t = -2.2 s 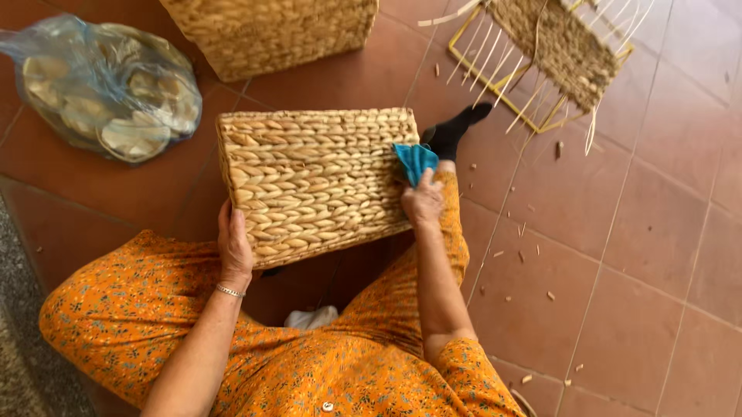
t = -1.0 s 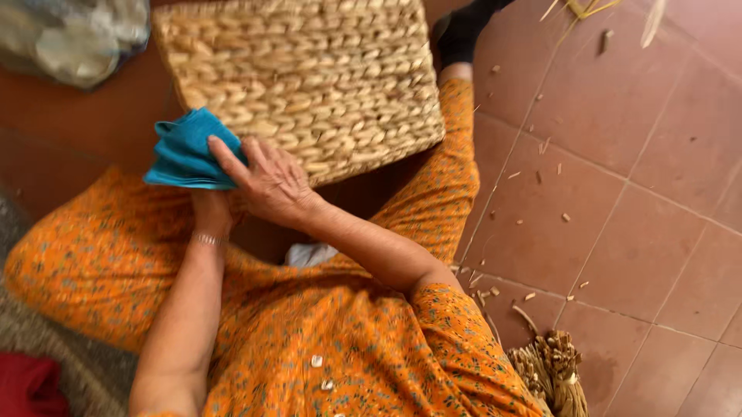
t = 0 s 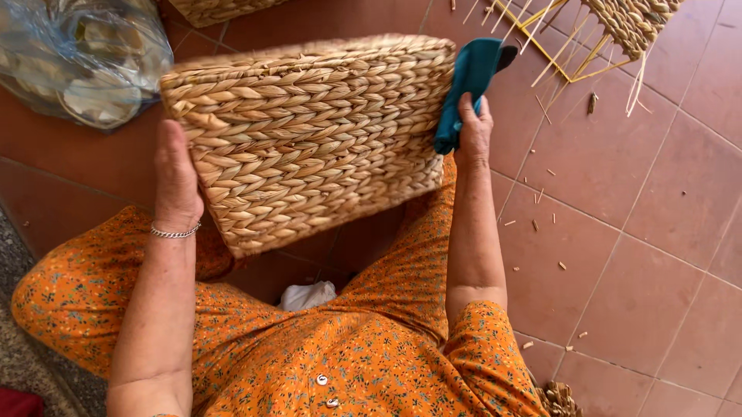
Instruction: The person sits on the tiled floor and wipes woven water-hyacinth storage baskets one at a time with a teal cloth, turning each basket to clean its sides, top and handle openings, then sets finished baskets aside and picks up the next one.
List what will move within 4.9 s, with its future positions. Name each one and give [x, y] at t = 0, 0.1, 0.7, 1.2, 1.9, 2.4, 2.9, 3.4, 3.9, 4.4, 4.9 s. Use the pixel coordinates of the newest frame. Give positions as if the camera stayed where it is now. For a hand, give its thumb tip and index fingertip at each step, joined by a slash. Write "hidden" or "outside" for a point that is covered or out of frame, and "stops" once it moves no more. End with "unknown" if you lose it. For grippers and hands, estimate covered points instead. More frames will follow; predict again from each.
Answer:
woven water-hyacinth basket: [311, 139] [309, 118] [334, 152] [348, 141] [356, 130] [361, 138] [364, 149] [362, 139] [347, 150] [357, 126] [343, 142]
teal cloth: [467, 90] [485, 92] [449, 83] [255, 181] [405, 84] [381, 98] [396, 97] [266, 208] [480, 76] [270, 200] [465, 70]
left hand: [165, 123]/[194, 109] [146, 149]/[169, 116] [278, 232]/[238, 204] [302, 240]/[257, 200] [325, 213]/[258, 169] [336, 218]/[271, 174] [337, 231]/[278, 188] [319, 232]/[279, 191] [316, 235]/[268, 186] [319, 218]/[282, 170] [320, 223]/[262, 173]
right hand: [467, 88]/[462, 81] [480, 98]/[476, 86] [455, 115]/[483, 87] [306, 192]/[283, 173] [413, 121]/[430, 81] [375, 130]/[402, 92] [427, 118]/[425, 91] [317, 226]/[301, 193] [466, 106]/[498, 84] [314, 225]/[292, 190] [450, 100]/[494, 62]

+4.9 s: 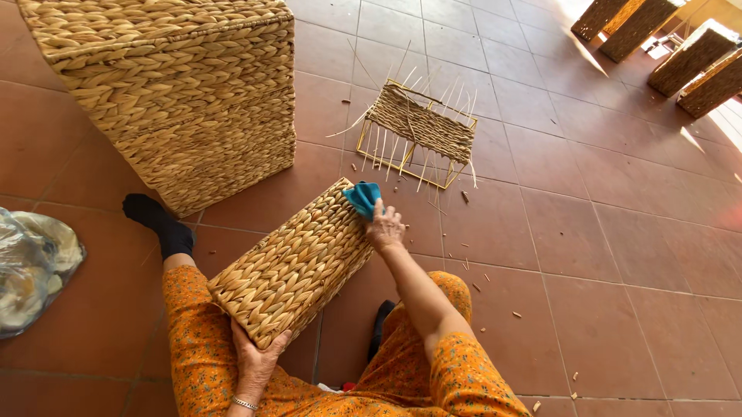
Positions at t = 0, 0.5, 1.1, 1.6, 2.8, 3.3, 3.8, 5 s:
teal cloth: [363, 198] [256, 283] [256, 262] [319, 216] [289, 236] [338, 199] [239, 307] [385, 197]
left hand: [291, 332]/[235, 306] [287, 343]/[241, 320] [282, 344]/[228, 321] [243, 324]/[207, 323] [207, 295]/[192, 298] [216, 291]/[207, 291] [207, 292]/[213, 292] [208, 303]/[200, 302]
right hand: [361, 218]/[377, 189] [291, 281]/[276, 272] [291, 283]/[284, 268] [346, 226]/[338, 205] [313, 258]/[306, 237] [351, 218]/[355, 193] [276, 323]/[254, 293] [384, 215]/[395, 192]

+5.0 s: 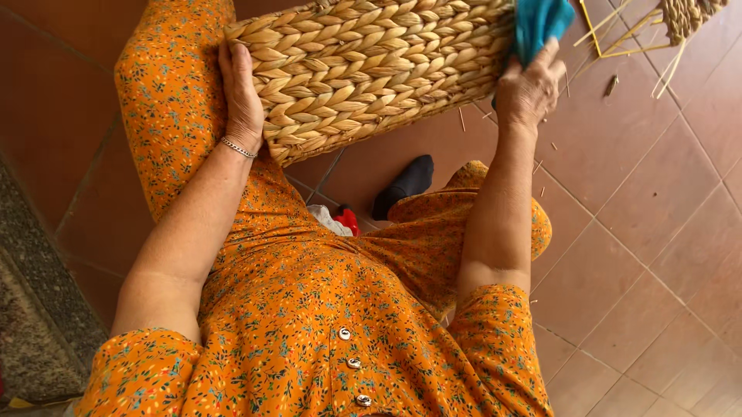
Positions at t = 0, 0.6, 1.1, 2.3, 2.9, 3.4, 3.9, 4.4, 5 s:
woven water-hyacinth basket: [373, 70] [368, 68] [381, 64] [479, 32] [434, 57] [445, 30] [394, 47] [410, 34] [391, 21]
teal cloth: [540, 25] [343, 68] [521, 49] [572, 60] [506, 18] [354, 76] outside outside outside
left hand: [237, 49]/[229, 34] [231, 45]/[224, 28] [281, 47]/[264, 4] [376, 7]/[380, 13] [359, 30]/[365, 26] [335, 12]/outside outside/[312, 4] outside/[347, 2] outside
right hand: [516, 54]/[560, 27] [392, 98]/[381, 68] [517, 61]/[526, 47] [542, 113]/[603, 80] [479, 82]/[532, 50] [375, 126]/[404, 93] [464, 40]/outside outside [504, 10]/outside

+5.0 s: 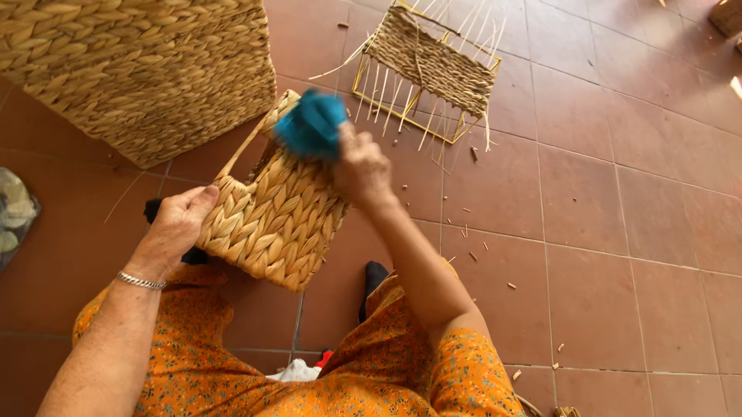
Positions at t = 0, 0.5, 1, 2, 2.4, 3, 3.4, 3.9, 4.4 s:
woven water-hyacinth basket: [276, 199] [290, 186] [281, 193] [291, 184] [284, 198] [285, 197] [290, 175] [276, 206] [189, 239]
teal cloth: [311, 125] [227, 249] [273, 166] [232, 234] [291, 165] [353, 125] [226, 230] [349, 136] [264, 206]
left hand: [212, 190]/[230, 193] [219, 180]/[228, 188] [222, 173]/[236, 181] [215, 172]/[218, 196] [216, 174]/[230, 189] [225, 179]/[235, 195] [206, 170]/[212, 187] [197, 197]/[206, 202] [195, 150]/[181, 170]
right hand: [338, 161]/[342, 124] [273, 271]/[260, 228] [309, 209]/[307, 163] [288, 241]/[271, 214] [327, 204]/[320, 165] [351, 138]/[367, 106] [283, 238]/[261, 213] [356, 149]/[354, 141] [280, 221]/[279, 198]

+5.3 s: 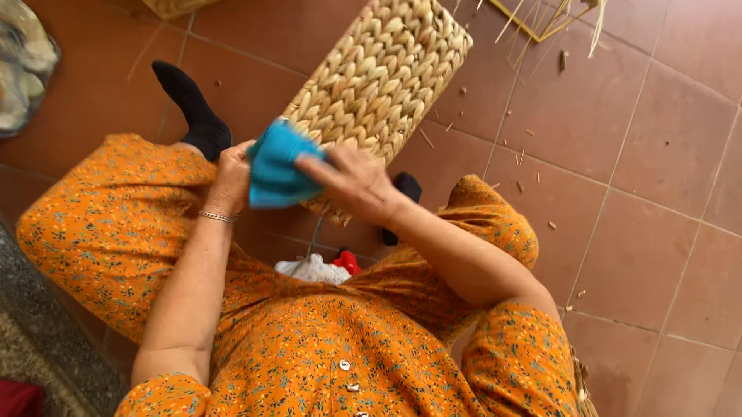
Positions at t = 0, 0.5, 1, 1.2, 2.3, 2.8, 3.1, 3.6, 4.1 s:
woven water-hyacinth basket: [371, 98] [360, 118] [351, 125] [356, 128] [355, 117] [346, 126] [333, 119] [314, 78] [313, 115]
teal cloth: [283, 166] [361, 86] [432, 56] [387, 76] [288, 191] [481, 80] [463, 89] [453, 28] [454, 64]
left hand: [265, 152]/[275, 147] [277, 135]/[277, 153] [276, 140]/[281, 161] [266, 135]/[274, 163] [258, 142]/[268, 154] [245, 178]/[249, 169] [218, 158]/[229, 169] [157, 107]/[198, 101] [152, 104]/[204, 106]
right hand: [332, 173]/[301, 158] [395, 122]/[380, 88] [433, 65]/[443, 27] [413, 107]/[402, 68] [333, 193]/[304, 182] [484, 49]/[490, 45] [469, 64]/[467, 65] [448, 15]/[444, 16] [448, 57]/[446, 65]

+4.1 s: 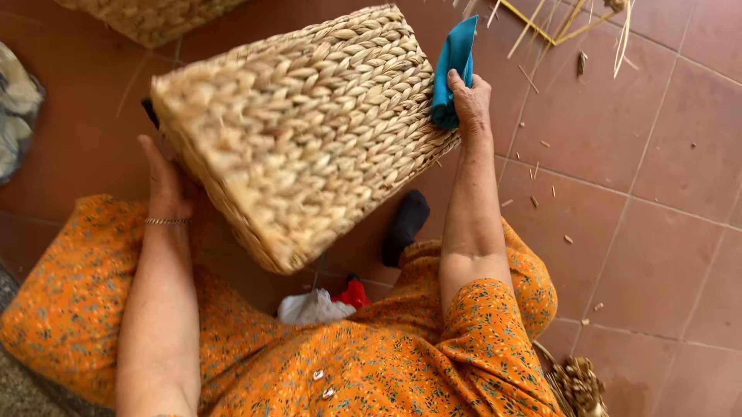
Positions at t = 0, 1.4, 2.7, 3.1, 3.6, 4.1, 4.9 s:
woven water-hyacinth basket: [307, 133] [314, 160] [306, 171] [300, 177] [300, 178] [302, 181] [314, 162]
teal cloth: [453, 72] [182, 212] [441, 148] [438, 151] [439, 150] [441, 147] [247, 242]
left hand: [141, 135]/[196, 128] [195, 156]/[209, 140] [253, 127]/[257, 128] [307, 114]/[304, 111] [310, 103]/[305, 107] [310, 98]/[308, 114] [203, 197]/[212, 188]
right hand: [447, 65]/[445, 72] [244, 212]/[215, 185] [434, 169]/[458, 152] [430, 174]/[455, 157] [429, 174]/[455, 158] [430, 173]/[454, 156] [309, 241]/[288, 216]

